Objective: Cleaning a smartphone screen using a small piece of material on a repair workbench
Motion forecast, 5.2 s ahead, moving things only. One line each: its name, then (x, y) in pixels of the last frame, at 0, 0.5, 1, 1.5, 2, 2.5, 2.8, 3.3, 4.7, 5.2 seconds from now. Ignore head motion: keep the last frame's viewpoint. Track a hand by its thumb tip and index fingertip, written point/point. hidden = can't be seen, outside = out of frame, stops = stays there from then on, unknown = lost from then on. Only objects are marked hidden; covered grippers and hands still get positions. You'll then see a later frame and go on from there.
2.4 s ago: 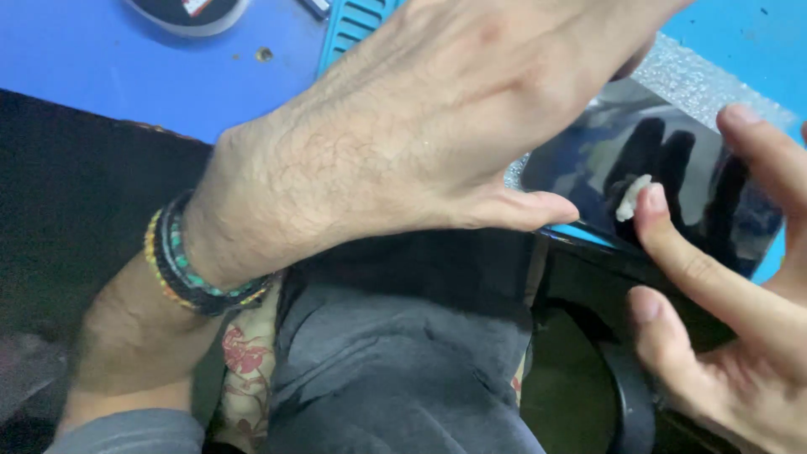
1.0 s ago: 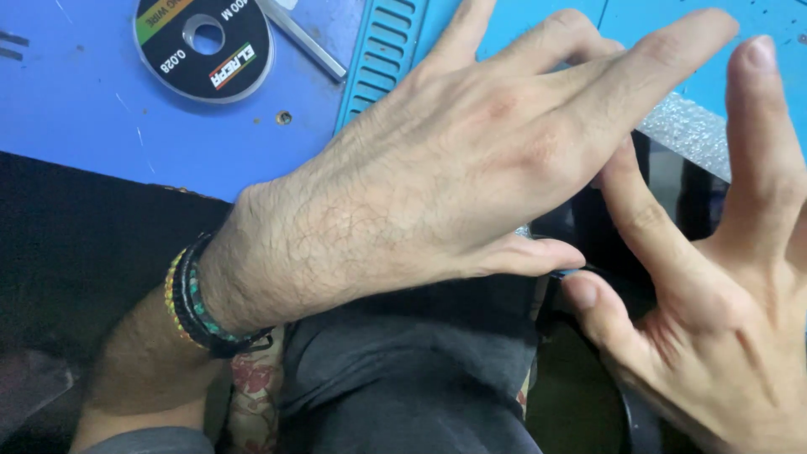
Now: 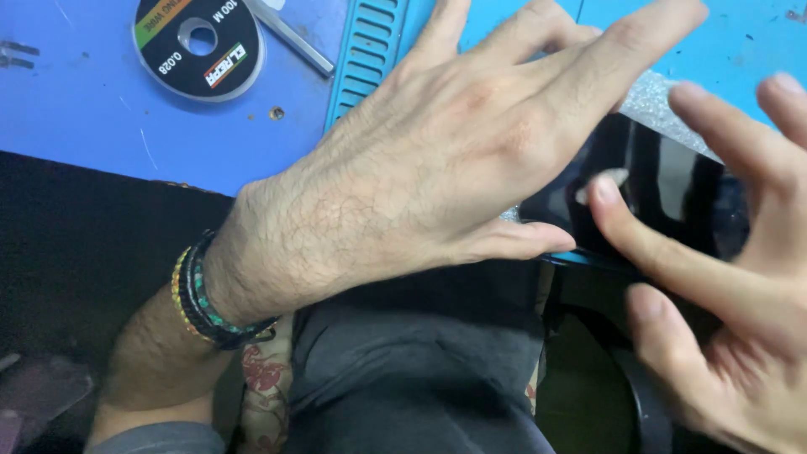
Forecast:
small whitish cleaning wad: (601, 185) (582, 168) (585, 141) (597, 167) (597, 142) (658, 186) (689, 209) (689, 179) (629, 200) (617, 181)
left hand: (560, 249)/(688, 13) (556, 255)/outside (562, 262)/outside (557, 266)/outside (563, 248)/outside (563, 265)/outside (568, 264)/outside (583, 260)/outside (554, 265)/outside (561, 264)/outside
right hand: (631, 272)/(596, 184) (620, 253)/(600, 160) (615, 222)/(606, 133) (649, 229)/(606, 150) (611, 172)/(604, 117) unknown

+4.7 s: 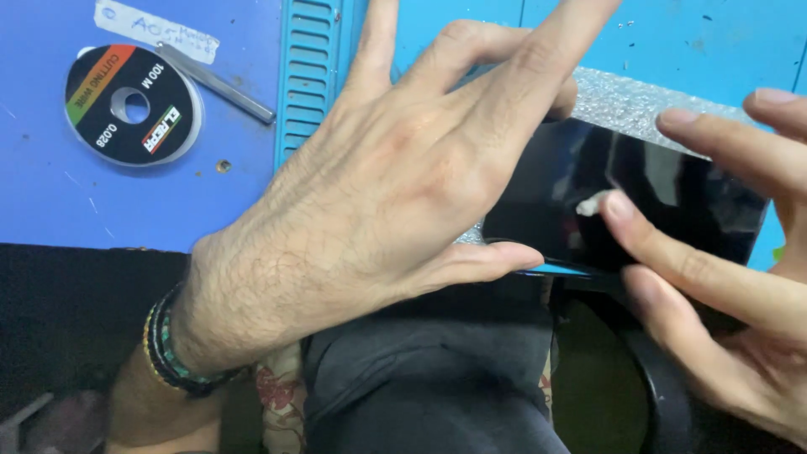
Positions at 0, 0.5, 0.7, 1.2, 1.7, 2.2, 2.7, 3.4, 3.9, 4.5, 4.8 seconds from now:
small whitish cleaning wad: (593, 203) (570, 188) (613, 212) (608, 183) (622, 213) (631, 211) (624, 135) (633, 161) (640, 163) (658, 163) (729, 191)
left hand: (527, 274)/outside (534, 272)/outside (531, 265)/outside (537, 265)/outside (539, 276)/outside (544, 276)/outside (541, 272)/outside (543, 277)/outside (554, 278)/outside (588, 271)/outside (604, 276)/outside
right hand: (647, 261)/(613, 201) (581, 254)/(576, 156) (662, 319)/(628, 214) (589, 262)/(583, 173) (665, 298)/(629, 197) (696, 239)/(658, 190) (635, 228)/(595, 133) (686, 245)/(650, 154) (696, 236)/(657, 152) (676, 190)/(694, 141) (770, 143)/(798, 166)

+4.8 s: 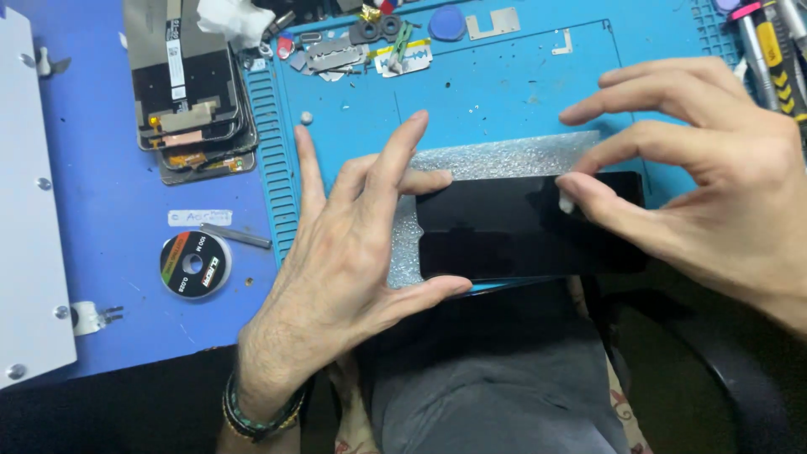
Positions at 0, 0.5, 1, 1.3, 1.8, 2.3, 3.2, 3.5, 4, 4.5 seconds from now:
small whitish cleaning wad: (566, 198) (712, 160) (764, 100) (769, 70) (740, 72) (735, 61) stops
small grey putty-like lump: hidden hidden (723, 183) (723, 183) (723, 183) (723, 183) (697, 147) (688, 135) (701, 105) hidden
left hand: (480, 285)/(413, 120) (485, 292)/(427, 122) (492, 305)/(458, 145) (491, 302)/(489, 163) (497, 300)/(499, 173) (485, 296)/(474, 160) (457, 253)/(466, 227) (450, 238)/(460, 212) (445, 234)/(448, 202) (442, 234)/(445, 207)
right hand: (561, 165)/(583, 174) (712, 163)/(731, 140) (766, 82)/(785, 77) (768, 72)/(806, 39) (728, 73)/(752, 50) outside (763, 192)/(765, 175) (731, 127)/(724, 121) (732, 87)/(740, 78) (788, 115)/(771, 115)

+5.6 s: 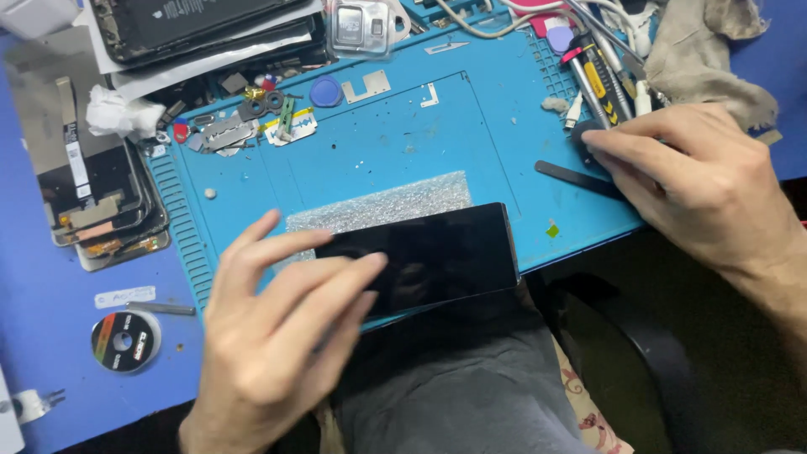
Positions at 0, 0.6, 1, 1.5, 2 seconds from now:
small grey putty-like lump: (588, 139) (629, 146) (641, 181) (657, 223) (672, 264)
left hand: (367, 287)/(378, 263) (529, 190)/(602, 112) (549, 212)/(594, 135) (620, 331)/(653, 276) (599, 413)/(624, 395)
right hand: (600, 152)/(592, 136) (672, 131)/(666, 141) (618, 169)/(602, 174) (527, 109)/(531, 104) (679, 280)/(687, 256)

